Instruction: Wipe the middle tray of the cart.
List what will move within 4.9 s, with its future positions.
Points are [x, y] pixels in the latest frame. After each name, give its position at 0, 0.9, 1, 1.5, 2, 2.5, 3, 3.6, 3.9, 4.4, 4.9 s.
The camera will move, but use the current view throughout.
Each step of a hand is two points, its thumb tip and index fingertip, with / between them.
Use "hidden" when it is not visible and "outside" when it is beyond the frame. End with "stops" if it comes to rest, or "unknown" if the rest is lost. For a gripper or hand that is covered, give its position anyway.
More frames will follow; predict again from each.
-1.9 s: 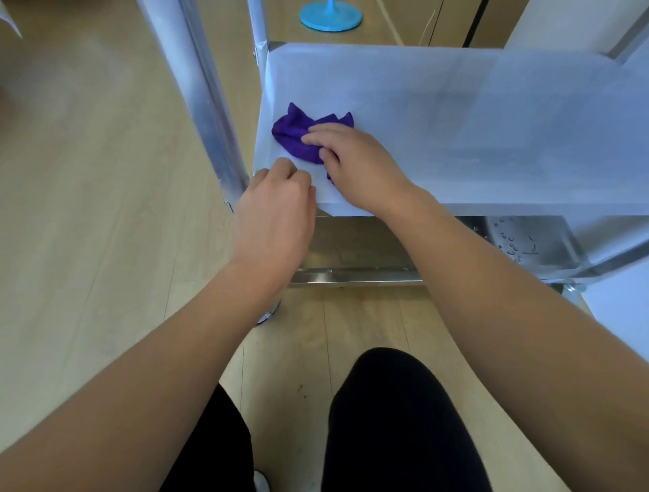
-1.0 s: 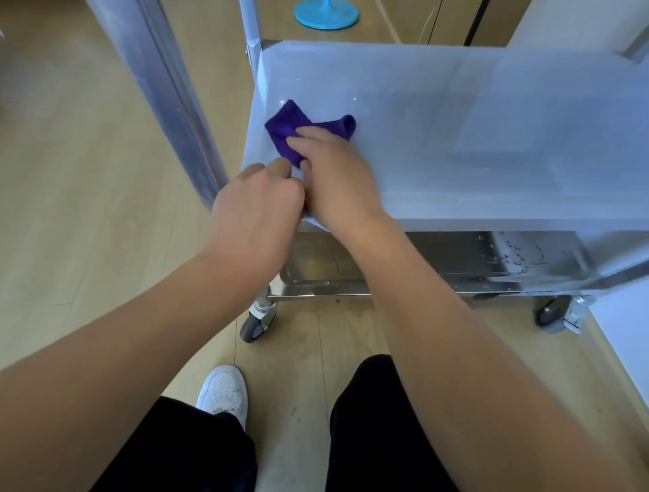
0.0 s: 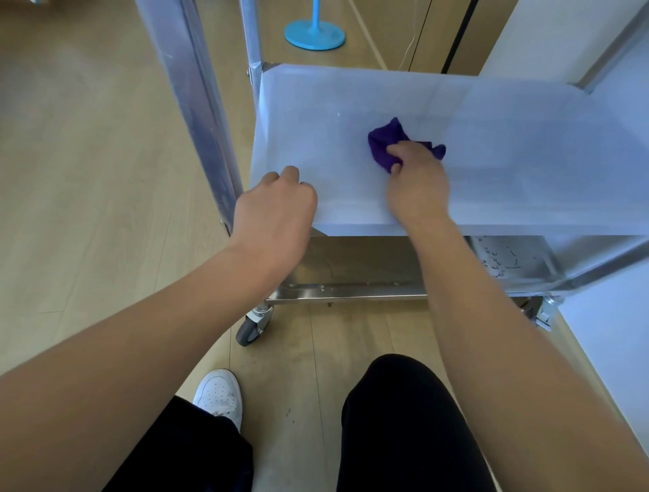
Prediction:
purple cloth: [399, 147] [465, 160] [519, 162] [451, 158] [426, 152] [401, 144] [398, 166] [389, 181] [393, 190] [405, 180] [433, 180]
left hand: [287, 206]/[292, 211] [418, 193]/[415, 190] [415, 195]/[412, 191] [412, 196]/[411, 192] [398, 150]/[380, 178] [399, 149]/[380, 154] [390, 158]/[380, 146] [368, 142]/[389, 137] [385, 192]/[385, 153] [397, 150]/[368, 140] [383, 167]/[370, 133]
right hand: [404, 171]/[395, 147] [483, 185]/[470, 161] [526, 186]/[515, 161] [443, 176]/[455, 152] [446, 137]/[444, 125] [409, 143]/[411, 134] [410, 151]/[423, 127] [415, 174]/[401, 145] [401, 185]/[412, 162] [424, 147]/[440, 151] [410, 177]/[408, 150]

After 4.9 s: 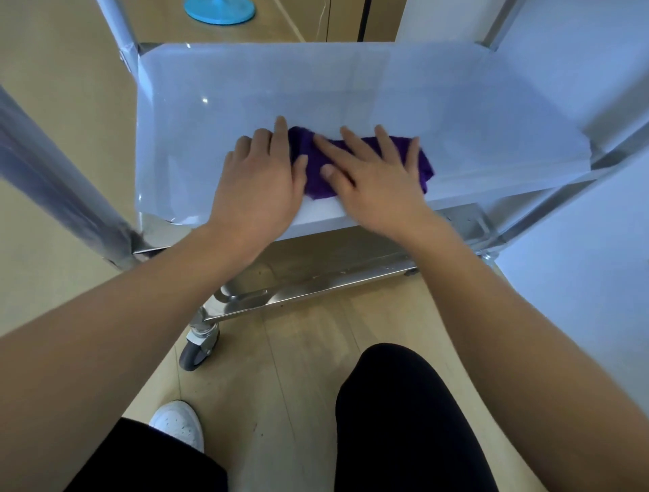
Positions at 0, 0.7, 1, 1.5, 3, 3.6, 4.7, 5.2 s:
purple cloth: [355, 162] [447, 137] [499, 129] [488, 143] [517, 123] [480, 121] [494, 86] [428, 99]
left hand: [296, 157]/[276, 118] [427, 175]/[418, 176] [445, 171]/[440, 172] [446, 172]/[442, 172] [448, 176]/[452, 169] [429, 136]/[424, 138] [429, 134]/[425, 137] [402, 126]/[389, 141]
right hand: [329, 163]/[323, 132] [434, 133]/[423, 114] [489, 127]/[479, 110] [464, 145]/[461, 118] [499, 124]/[498, 101] [457, 125]/[453, 96] [477, 94]/[471, 69] [419, 107]/[405, 80]

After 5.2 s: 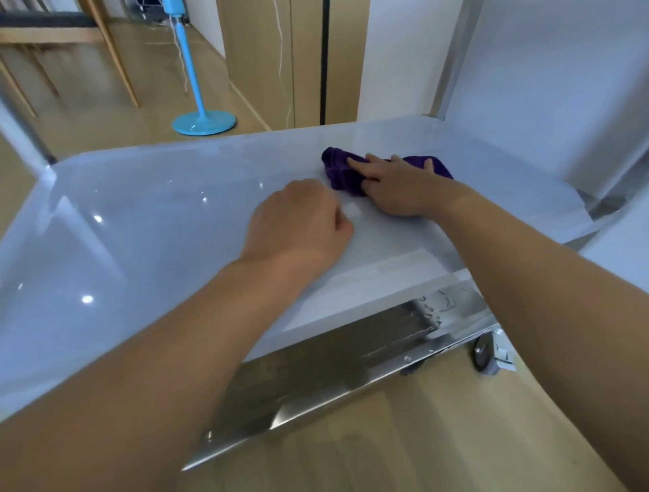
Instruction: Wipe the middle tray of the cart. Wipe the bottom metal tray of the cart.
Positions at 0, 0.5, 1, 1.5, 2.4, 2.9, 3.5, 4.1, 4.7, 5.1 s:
purple cloth: [377, 170] [277, 186] [293, 169] [317, 161] [206, 179] [189, 192] [246, 246] [244, 259] [244, 273] [251, 320]
left hand: [338, 203]/[327, 222] [236, 251]/[245, 246] [216, 237]/[223, 247] [212, 238]/[220, 245] [57, 283]/[88, 281] [69, 273]/[98, 261] [68, 272]/[96, 273] [217, 244]/[187, 232] [200, 245]/[196, 226] [208, 237]/[211, 196]
right hand: [367, 179]/[348, 155] [261, 201]/[237, 174] [276, 182]/[254, 157] [302, 170]/[285, 147] [192, 187]/[167, 168] [176, 198]/[149, 177] [235, 260]/[203, 228] [213, 276]/[252, 223] [241, 263]/[274, 231] [215, 297]/[264, 285]

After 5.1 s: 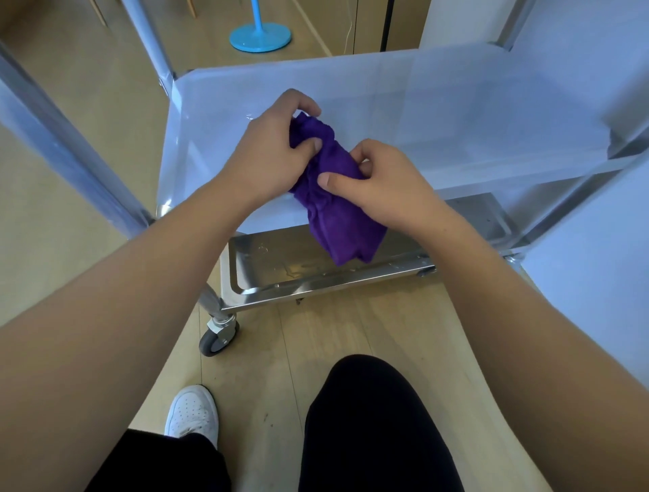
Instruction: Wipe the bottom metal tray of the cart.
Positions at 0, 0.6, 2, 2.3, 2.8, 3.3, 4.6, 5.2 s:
purple cloth: [335, 193] [313, 319] [299, 301] [302, 297] [312, 303] [305, 303] [267, 268] [296, 240]
left hand: [315, 138]/[317, 111] [303, 288]/[312, 268] [295, 304]/[302, 312] [295, 293]/[304, 269] [274, 288]/[292, 277] [286, 307]/[281, 288] [232, 309]/[242, 296] [232, 308]/[241, 305]
right hand: [320, 173]/[343, 173] [313, 308]/[321, 293] [282, 286]/[292, 280] [299, 272]/[296, 280] [331, 269]/[342, 233] [303, 322]/[310, 277] [269, 279]/[262, 263] [285, 251]/[289, 235]

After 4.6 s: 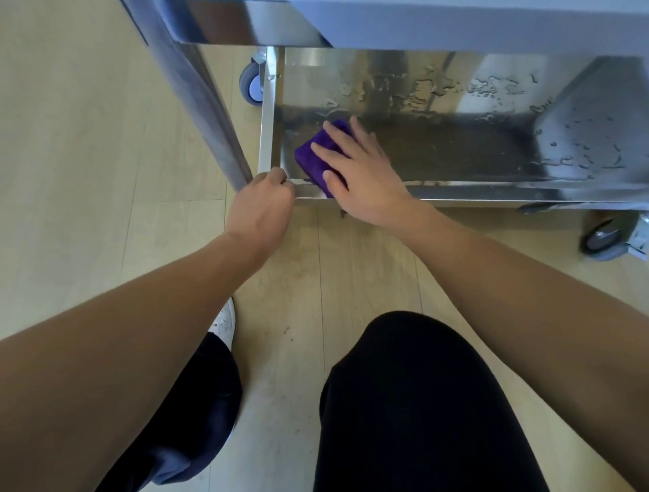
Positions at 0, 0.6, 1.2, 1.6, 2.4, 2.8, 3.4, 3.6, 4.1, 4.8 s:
purple cloth: [324, 154] [367, 125] [376, 124] [391, 129] [364, 137] [435, 128] [439, 134] [469, 139] [479, 140] [491, 139]
left hand: [270, 199]/[283, 186] [270, 198]/[281, 197] [274, 189]/[282, 183] [280, 191]/[284, 182] [338, 170]/[330, 168] [334, 176]/[327, 172] [410, 177]/[411, 155] [442, 183]/[447, 163] [437, 182]/[441, 174] [436, 182]/[443, 171]
right hand: [325, 169]/[318, 146] [350, 136]/[359, 116] [358, 132]/[366, 117] [384, 130]/[388, 112] [361, 154]/[363, 129] [418, 138]/[432, 121] [437, 150]/[443, 125] [472, 156]/[477, 131] [474, 160]/[480, 136] [494, 157]/[497, 135]

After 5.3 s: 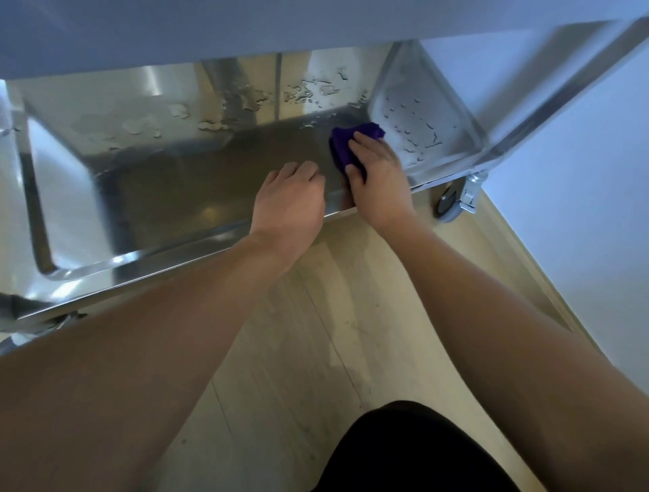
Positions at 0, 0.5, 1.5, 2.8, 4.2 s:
purple cloth: [352, 145] [420, 130] [366, 137] [408, 112] [311, 132]
left hand: [310, 190]/[315, 182] [334, 196]/[338, 186] [336, 201]/[337, 191] [341, 203]/[345, 189] [342, 203]/[345, 197]
right hand: [352, 166]/[354, 139] [423, 147]/[422, 127] [366, 156]/[359, 134] [405, 134]/[401, 118] [320, 130]/[312, 106]

